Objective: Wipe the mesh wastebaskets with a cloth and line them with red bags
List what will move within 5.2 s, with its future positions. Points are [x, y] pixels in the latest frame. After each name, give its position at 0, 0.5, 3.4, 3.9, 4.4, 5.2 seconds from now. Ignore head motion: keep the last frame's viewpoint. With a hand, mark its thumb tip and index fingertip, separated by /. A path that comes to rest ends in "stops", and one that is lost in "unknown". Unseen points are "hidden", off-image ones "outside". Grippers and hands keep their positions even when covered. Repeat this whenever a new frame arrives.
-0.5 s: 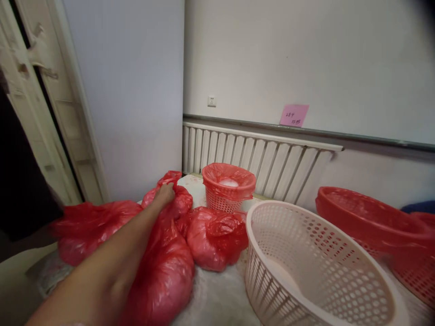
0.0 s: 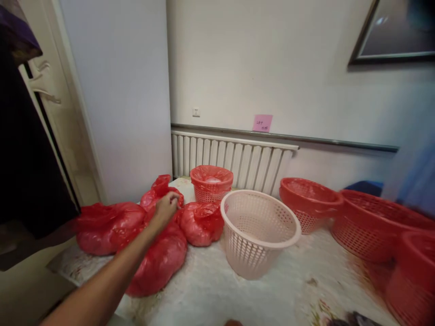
pale pink mesh wastebasket: [257, 234] [257, 234] hidden hidden [289, 313] outside
grey cloth: [353, 321] [353, 321] [279, 321] outside outside outside
left hand: [178, 200]/[181, 200] [244, 297]/[246, 293] unknown

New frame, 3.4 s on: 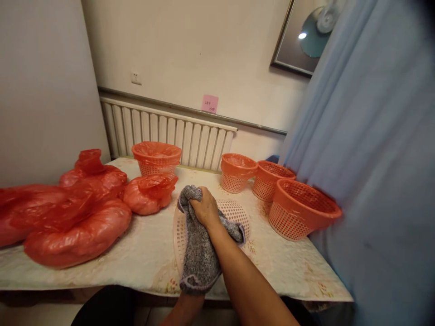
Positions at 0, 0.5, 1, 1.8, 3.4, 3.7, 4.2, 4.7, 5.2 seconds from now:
pale pink mesh wastebasket: hidden hidden [209, 235] [212, 243] [215, 238] [217, 237] [215, 242] [214, 247] [217, 241]
grey cloth: [202, 241] [204, 247] [218, 239] [233, 248] [226, 245] [208, 245] [214, 248] [236, 252] [227, 252]
right hand: [194, 199]/[196, 191] [199, 208]/[200, 197] [226, 212]/[224, 203] [245, 236]/[247, 221] [230, 239]/[236, 224] [205, 234]/[208, 214] [209, 212]/[211, 199] [238, 221]/[238, 209] [232, 243]/[238, 227]

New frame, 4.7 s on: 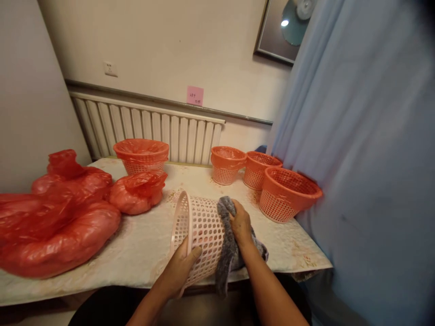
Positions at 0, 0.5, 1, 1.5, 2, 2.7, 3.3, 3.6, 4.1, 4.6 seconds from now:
pale pink mesh wastebasket: [207, 237] [208, 232] [207, 232] [210, 239] [211, 235] [209, 228] stops
grey cloth: [230, 241] [220, 241] [209, 246] [212, 247] [242, 245] [205, 241] [220, 245] [239, 241] [236, 243] [201, 241]
left hand: [201, 245]/[204, 233] [200, 246]/[205, 230] [199, 262]/[204, 244] [206, 242]/[207, 227] [204, 241]/[205, 228] [206, 259]/[213, 247] [206, 269]/[212, 255] [207, 277]/[213, 264] [203, 236]/[203, 225] [200, 249]/[206, 236]
right hand: [228, 211]/[227, 200] [223, 232]/[228, 217] [200, 205]/[202, 192] [208, 215]/[209, 199] [253, 218]/[256, 210] [203, 220]/[203, 203] [222, 211]/[223, 199] [247, 208]/[249, 202] [247, 215]/[251, 207] [200, 231]/[200, 211]

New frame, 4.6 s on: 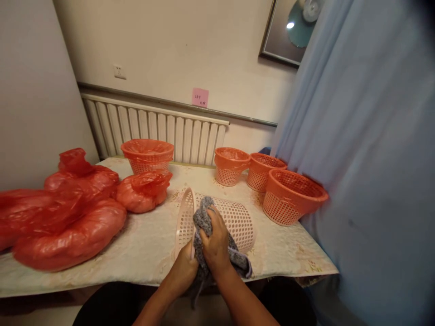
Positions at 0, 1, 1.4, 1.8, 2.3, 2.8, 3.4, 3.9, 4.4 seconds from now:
grey cloth: [205, 239] [236, 243] [205, 242] [209, 242] [211, 247] [238, 243] [219, 243] [209, 239] [212, 243]
left hand: [204, 248]/[211, 235] [203, 253]/[209, 245] [202, 258]/[208, 249] [206, 263]/[212, 256] [208, 253]/[212, 232] [211, 252]/[211, 242] [205, 252]/[209, 242] [205, 260]/[210, 250] [208, 266]/[212, 254]
right hand: [204, 230]/[205, 210] [244, 224]/[251, 215] [207, 228]/[209, 209] [207, 210]/[209, 195] [212, 223]/[213, 205] [243, 213]/[242, 203] [224, 237]/[229, 221] [207, 213]/[209, 198] [209, 216]/[211, 201]

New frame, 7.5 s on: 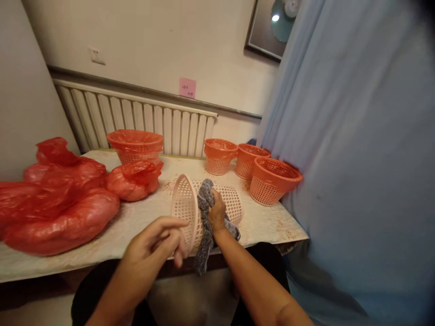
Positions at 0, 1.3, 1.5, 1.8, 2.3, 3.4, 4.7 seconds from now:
grey cloth: [206, 222] [229, 219] [219, 216] [200, 215] [201, 217] [214, 215] [225, 219]
right hand: [206, 199]/[208, 190] [240, 197]/[240, 188] [224, 204]/[226, 194] [199, 208]/[198, 193] [200, 198]/[198, 187] [219, 209]/[219, 196] [231, 193]/[228, 186]

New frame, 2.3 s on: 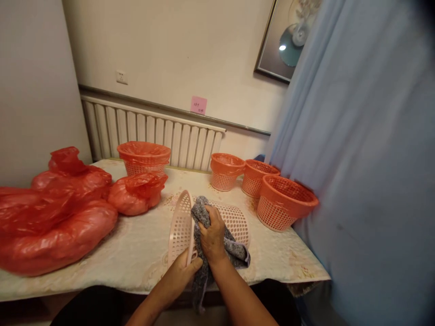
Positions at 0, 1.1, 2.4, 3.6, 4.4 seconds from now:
pale pink mesh wastebasket: [207, 234] [203, 232] [202, 237] [199, 230] [205, 230]
grey cloth: [203, 244] [218, 242] [230, 247] [226, 244] [203, 240]
left hand: [204, 253]/[208, 244] [207, 253]/[213, 240] [213, 249]/[216, 233] [210, 264]/[218, 245] [201, 274]/[211, 257]
right hand: [202, 221]/[201, 207] [223, 234]/[224, 219] [237, 215]/[234, 207] [229, 207]/[230, 201] [204, 232]/[203, 215]

